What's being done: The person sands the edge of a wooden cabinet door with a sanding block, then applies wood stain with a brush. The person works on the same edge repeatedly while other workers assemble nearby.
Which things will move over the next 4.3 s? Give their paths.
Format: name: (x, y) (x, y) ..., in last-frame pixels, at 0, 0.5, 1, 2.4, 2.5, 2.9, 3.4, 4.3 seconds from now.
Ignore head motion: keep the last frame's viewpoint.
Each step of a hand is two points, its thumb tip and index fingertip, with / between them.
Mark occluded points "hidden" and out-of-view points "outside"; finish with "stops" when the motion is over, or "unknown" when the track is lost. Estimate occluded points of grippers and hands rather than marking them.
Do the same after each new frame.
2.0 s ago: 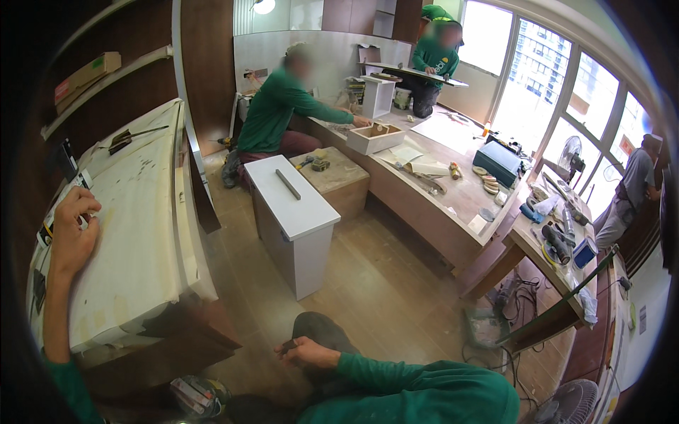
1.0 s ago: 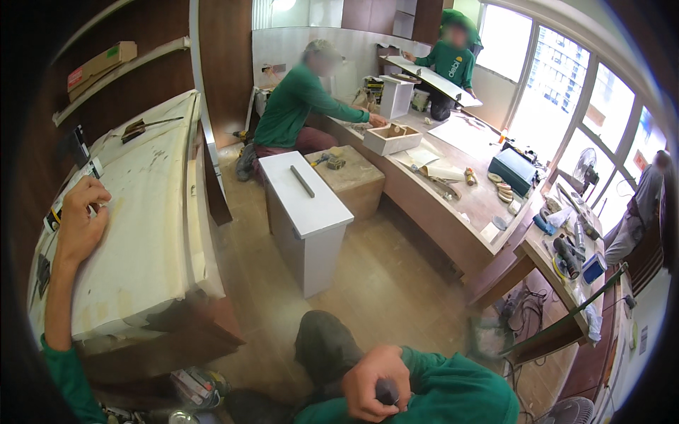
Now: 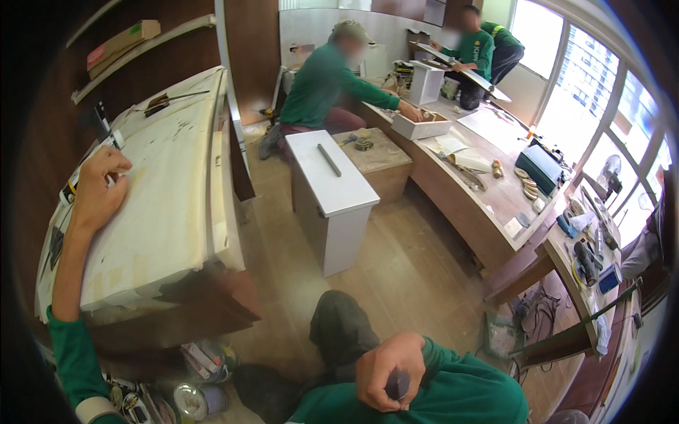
folded dark sandpaper: (398, 385) (479, 164) (431, 417) (390, 418) (385, 421) (379, 409) (335, 297) (333, 306)
left hand: (116, 178)/(121, 169) (116, 175)/(122, 165) (117, 180)/(121, 169) (113, 179)/(116, 169) (109, 181)/(112, 171) (111, 177)/(116, 162) (115, 165)/(118, 144) (105, 175)/(111, 159)
right hand: (408, 415)/(398, 405) (485, 150)/(483, 115) outside outside outside outside (328, 308)/(321, 301) (323, 313)/(329, 316)

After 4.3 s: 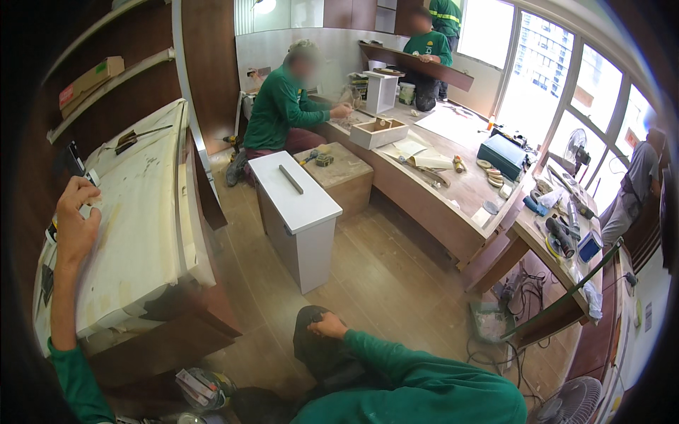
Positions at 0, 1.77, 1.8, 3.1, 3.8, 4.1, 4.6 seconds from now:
folded dark sandpaper: (317, 319) (311, 317) (312, 317) (288, 323) (284, 319) (287, 292) (280, 293)
right hand: (309, 326)/(315, 328) (304, 318)/(307, 323) (305, 317)/(308, 323) (284, 312)/(273, 308) (285, 298)/(268, 301) (284, 277)/(269, 276) (273, 285)/(262, 285)

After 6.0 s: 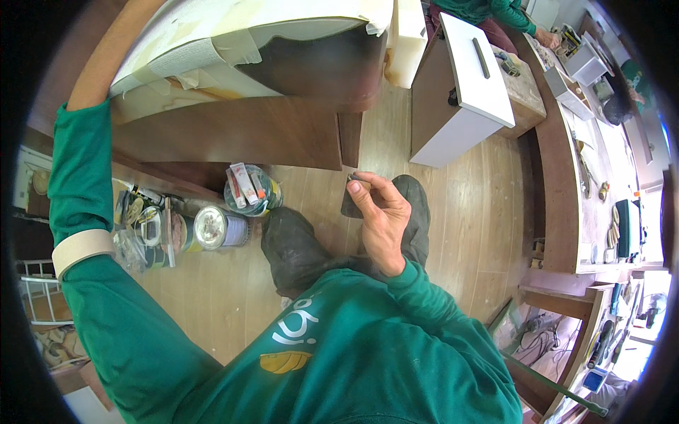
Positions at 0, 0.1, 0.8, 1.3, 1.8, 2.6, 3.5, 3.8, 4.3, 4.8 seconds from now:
folded dark sandpaper: (351, 199) (349, 200) (338, 188) (342, 202) (338, 184) (338, 199) (333, 180) (326, 162) (329, 159) (336, 173)
right hand: (351, 185)/(355, 173) (351, 184)/(355, 174) (344, 170)/(352, 163) (345, 185)/(351, 179) (344, 170)/(352, 164) (336, 193)/(350, 170) (340, 158)/(350, 152) (336, 139)/(350, 129) (340, 132)/(351, 123) (344, 150)/(353, 142)

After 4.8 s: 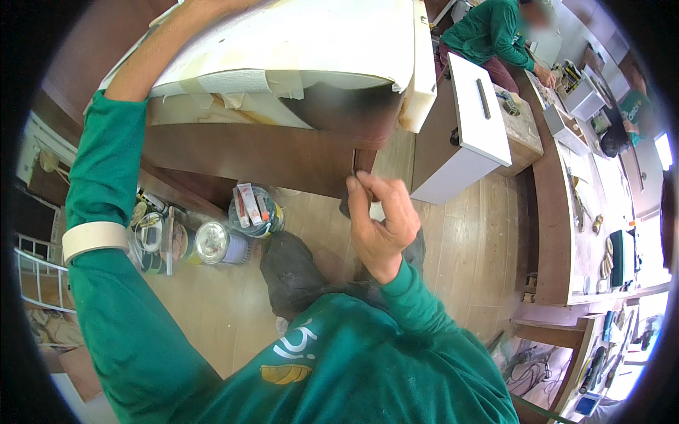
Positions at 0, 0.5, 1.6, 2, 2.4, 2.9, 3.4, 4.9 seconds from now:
folded dark sandpaper: (346, 204) (347, 215) (337, 206) (341, 206) (342, 212) (401, 224) (480, 180) (404, 233)
right hand: (354, 183)/(364, 177) (340, 217)/(352, 179) (349, 196)/(358, 188) (352, 196)/(361, 188) (350, 205)/(355, 198) (409, 206)/(428, 181) (491, 162)/(515, 135) (408, 221)/(407, 222)

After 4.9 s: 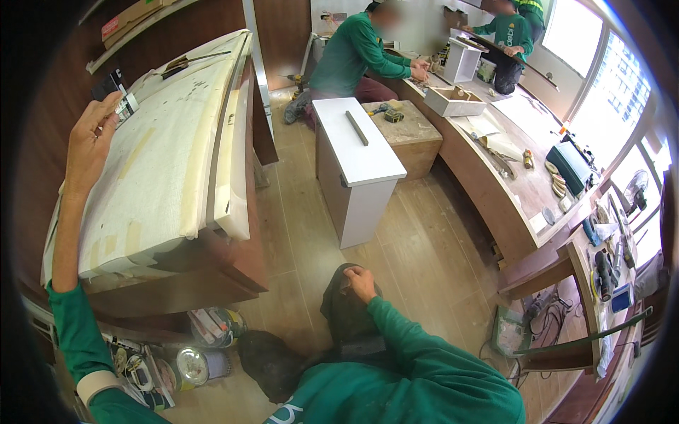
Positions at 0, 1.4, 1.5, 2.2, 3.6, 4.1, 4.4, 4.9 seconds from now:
folded dark sandpaper: (349, 282) (347, 284) (346, 284) (345, 282) (282, 254) (281, 263) (282, 258) (279, 256)
left hand: (113, 114)/(118, 92) (118, 116)/(118, 114) (113, 119)/(117, 114) (117, 122)/(122, 112) (125, 122)/(127, 113) stops
right hand: (347, 270)/(346, 271) (347, 270)/(347, 270) (347, 270)/(346, 271) (344, 270)/(344, 270) (252, 262)/(261, 242) (266, 271)/(267, 250) (253, 260)/(262, 251) (243, 248)/(258, 251)

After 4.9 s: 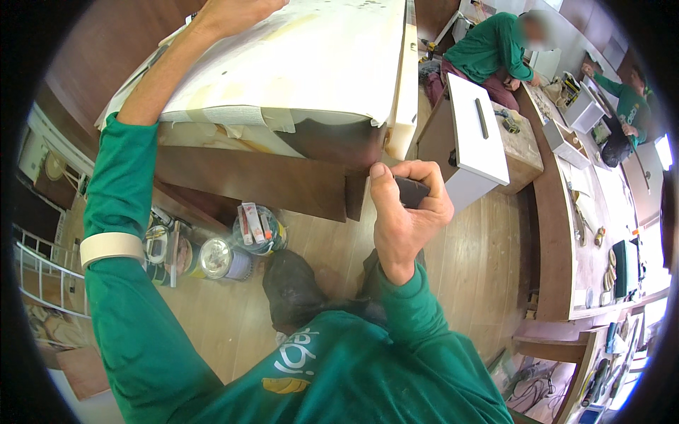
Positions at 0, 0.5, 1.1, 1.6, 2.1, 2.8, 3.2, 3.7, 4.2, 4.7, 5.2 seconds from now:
folded dark sandpaper: (410, 192) (415, 205) (383, 201) (386, 192) (415, 217) (406, 221) (400, 215) (383, 200) (383, 193) (383, 203) (377, 231)
right hand: (376, 166)/(391, 177) (392, 196)/(400, 192) (363, 191)/(373, 185) (364, 183)/(377, 175) (439, 199)/(408, 179) (416, 209)/(401, 179) (394, 208)/(389, 188) (365, 192)/(370, 187) (366, 182)/(370, 181) (362, 191)/(370, 189) (364, 224)/(368, 223)

